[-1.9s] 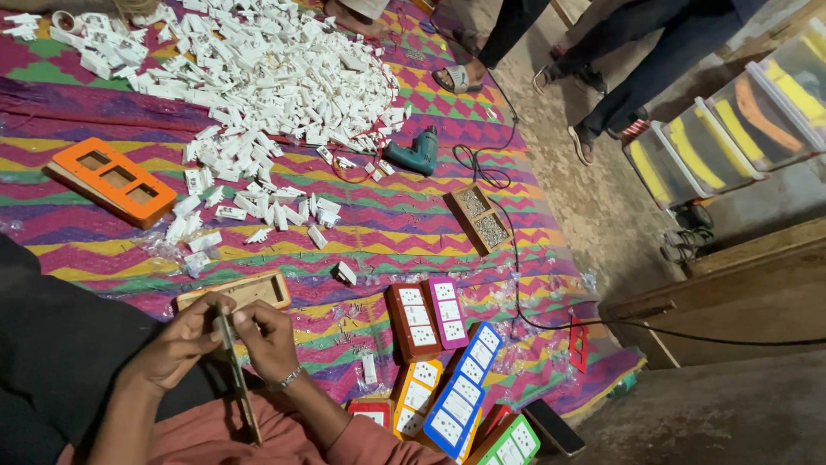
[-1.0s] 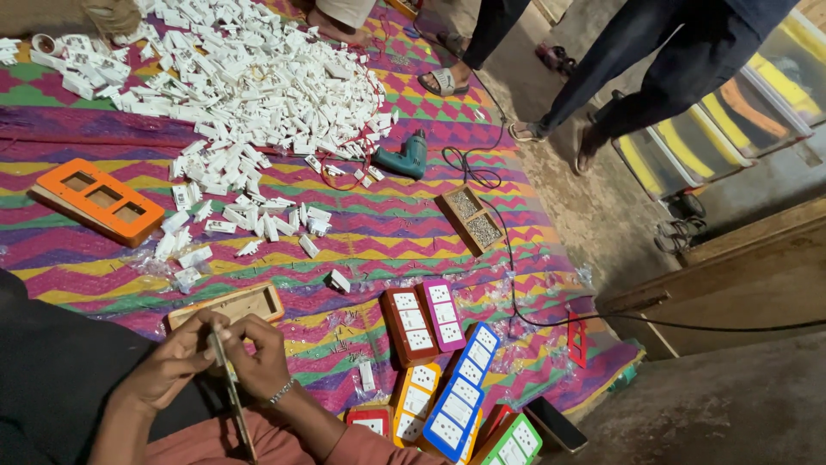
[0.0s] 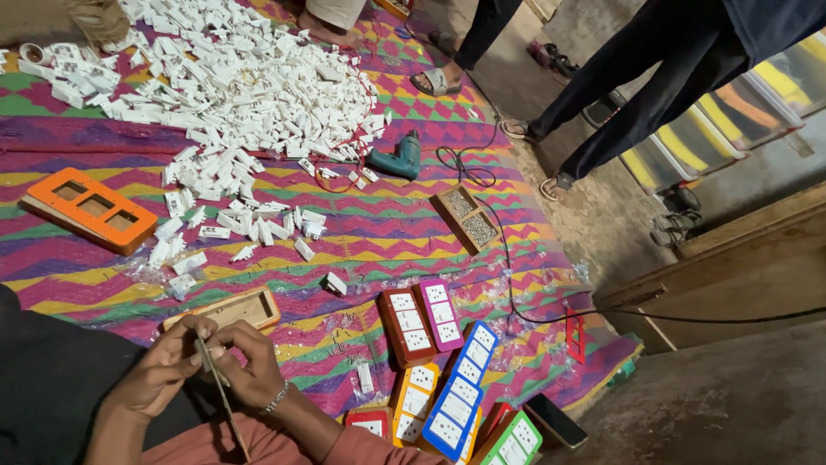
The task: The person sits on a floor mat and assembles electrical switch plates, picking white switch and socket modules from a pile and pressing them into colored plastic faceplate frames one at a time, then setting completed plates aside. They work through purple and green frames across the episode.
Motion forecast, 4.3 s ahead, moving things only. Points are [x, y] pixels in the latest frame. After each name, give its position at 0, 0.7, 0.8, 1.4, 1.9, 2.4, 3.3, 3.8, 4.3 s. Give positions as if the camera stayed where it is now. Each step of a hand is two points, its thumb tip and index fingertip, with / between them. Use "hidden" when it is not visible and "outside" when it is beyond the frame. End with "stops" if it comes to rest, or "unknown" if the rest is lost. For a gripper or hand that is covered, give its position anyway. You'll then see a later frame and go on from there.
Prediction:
green plastic faceplate frame: [223, 398] [224, 400] [224, 401] [225, 368] [218, 304] [235, 322] [155, 298] [153, 306] [162, 311]
white socket module: [209, 353] [210, 353] [209, 354] [203, 337] [181, 316] [239, 356] [187, 328] [181, 336] [186, 342]
left hand: [209, 357]/[211, 327] [213, 361]/[213, 331] [214, 360]/[213, 331] [201, 335]/[200, 307] [174, 306]/[173, 289] [240, 347]/[247, 331] [193, 327]/[159, 285] [184, 323]/[156, 298] [187, 325]/[169, 302]
right hand: [219, 350]/[214, 348] [217, 349]/[217, 345] [217, 347]/[217, 346] [240, 329]/[222, 327] [245, 315]/[242, 306] [265, 308]/[259, 305] [329, 350]/[330, 346] [358, 341]/[361, 328] [306, 362]/[304, 353]

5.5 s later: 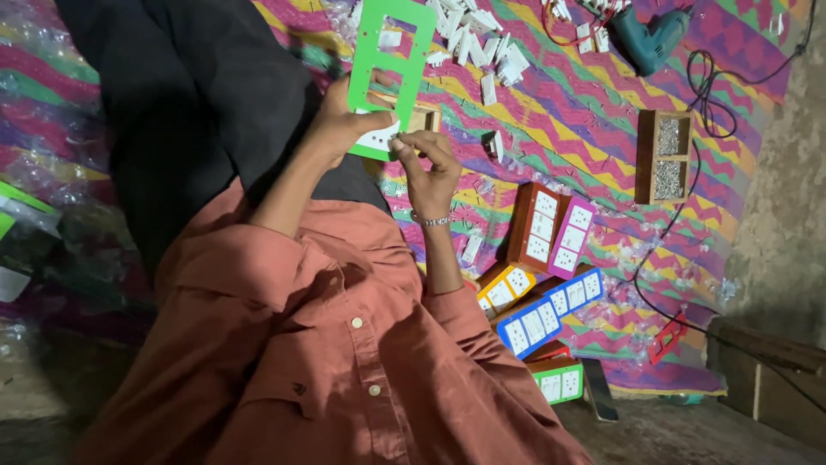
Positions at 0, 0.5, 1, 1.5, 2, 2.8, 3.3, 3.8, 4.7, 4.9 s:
green plastic faceplate frame: [386, 80] [393, 84] [393, 79] [364, 67] [363, 67] [367, 65] [376, 51] [371, 55] [374, 59] [376, 63]
white socket module: [377, 133] [380, 133] [386, 121] [362, 93] [361, 94] [364, 99] [368, 105] [364, 105] stops
left hand: [393, 121]/[390, 84] [395, 122]/[395, 86] [400, 128]/[382, 61] [359, 88]/[363, 48] [360, 87]/[364, 47] [362, 98]/[368, 47] [371, 103]/[377, 44] [370, 99]/[378, 42] [364, 104]/[381, 51] [364, 105]/[382, 53]
right hand: [397, 145]/[400, 136] [394, 146]/[419, 125] [411, 149]/[415, 128] [396, 191]/[401, 190] [403, 188]/[408, 180] [404, 174]/[406, 175] [405, 108]/[402, 106] [380, 110]/[376, 110] [373, 114]/[376, 110] [378, 118]/[379, 110]

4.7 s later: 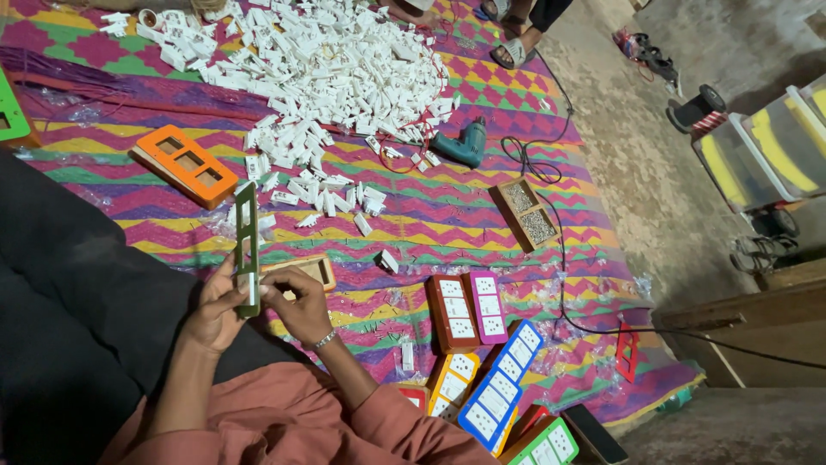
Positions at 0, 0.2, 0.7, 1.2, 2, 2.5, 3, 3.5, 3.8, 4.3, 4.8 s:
green plastic faceplate frame: [248, 249] [249, 251] [255, 252] [259, 256] [256, 254] [253, 253] [258, 254] [250, 258] [309, 272] [292, 262] [259, 248]
white socket module: [249, 289] [249, 290] [255, 290] [260, 293] [257, 291] [254, 290] [258, 287] [252, 291] [283, 305] [268, 298] [247, 287]
left hand: [249, 286]/[253, 241] [249, 286]/[255, 241] [260, 285]/[263, 241] [261, 289]/[263, 247] [258, 285]/[262, 245] [260, 284]/[263, 246] [261, 283]/[266, 242] [287, 288]/[259, 237] [302, 323]/[280, 251] [276, 310]/[263, 250] [273, 291]/[221, 245]
right hand: [262, 289]/[263, 285] [266, 290]/[265, 284] [270, 279]/[269, 280] [275, 279]/[267, 281] [270, 283]/[267, 282] [272, 283]/[264, 280] [273, 283]/[267, 275] [274, 297]/[273, 281] [343, 311]/[356, 295] [374, 320]/[377, 321] [378, 270]/[390, 256]

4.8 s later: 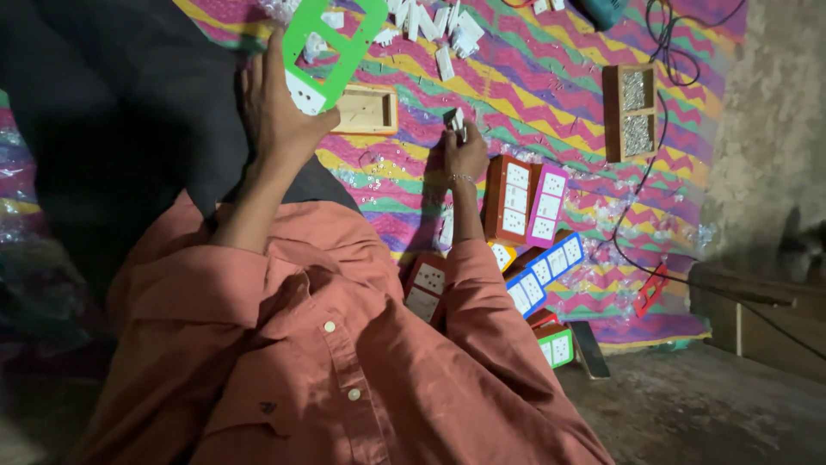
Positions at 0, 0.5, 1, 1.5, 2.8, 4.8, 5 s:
green plastic faceplate frame: [325, 46] [332, 45] [333, 41] [343, 38] [362, 80] [375, 81] [383, 102]
white socket module: [303, 94] [306, 95] [311, 92] [317, 93] [333, 108] [333, 103] [341, 116]
white switch module: [444, 63] [444, 63] [444, 63] [424, 44] [424, 118] [367, 84] [373, 102]
left hand: [330, 110]/[281, 26] [333, 112]/[282, 29] [339, 108]/[276, 24] [342, 107]/[286, 23] [338, 130]/[327, 50] [362, 134]/[336, 68] unknown
right hand: [446, 123]/[465, 111] [424, 72]/[446, 38] [402, 61]/[431, 37] [396, 37]/[407, 17] [415, 119]/[414, 112] [430, 182]/[435, 176] [432, 182]/[438, 178]

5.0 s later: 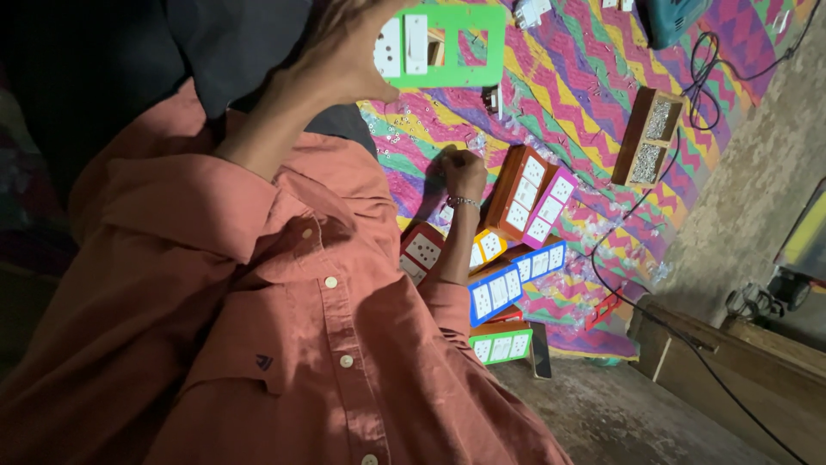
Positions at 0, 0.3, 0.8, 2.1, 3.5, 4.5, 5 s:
green plastic faceplate frame: [436, 50] [434, 86] [432, 96] [428, 101] [421, 108] stops
white socket module: [386, 50] [390, 74] [393, 80] [392, 81] [392, 88] stops
white switch module: [413, 45] [412, 75] [411, 88] [407, 91] [404, 98] stops
right hand: [445, 151]/[452, 149] [478, 143]/[476, 144] [457, 109]/[455, 100] [417, 76]/[434, 63] [423, 83]/[427, 72] [412, 77]/[427, 85] [418, 83]/[424, 74]

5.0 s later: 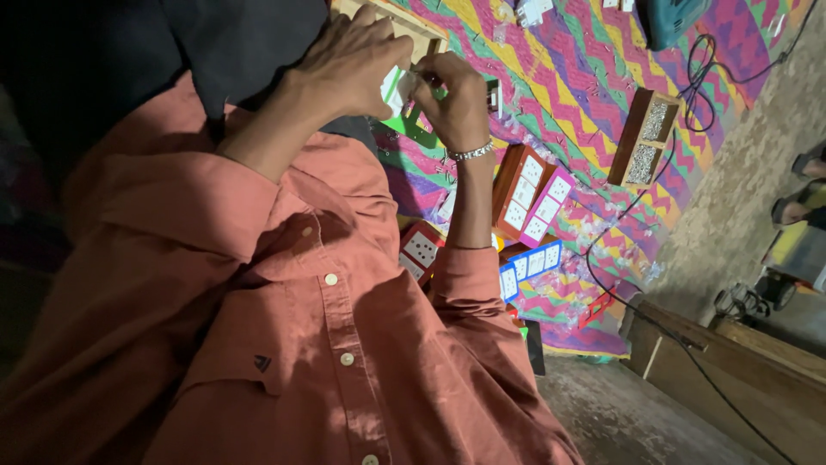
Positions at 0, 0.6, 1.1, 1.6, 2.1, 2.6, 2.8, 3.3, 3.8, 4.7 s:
green plastic faceplate frame: [418, 108] [422, 90] [420, 93] [426, 98] [422, 105] [420, 108] [417, 110] [415, 114] [417, 110] [413, 107]
right hand: [420, 81]/[426, 72] [445, 178]/[448, 173] [436, 172]/[440, 170] [458, 155]/[459, 156] [431, 79]/[438, 83] [417, 81]/[428, 75] [417, 86]/[426, 75] [414, 87]/[421, 77] [412, 84]/[430, 86] [415, 78]/[421, 81]

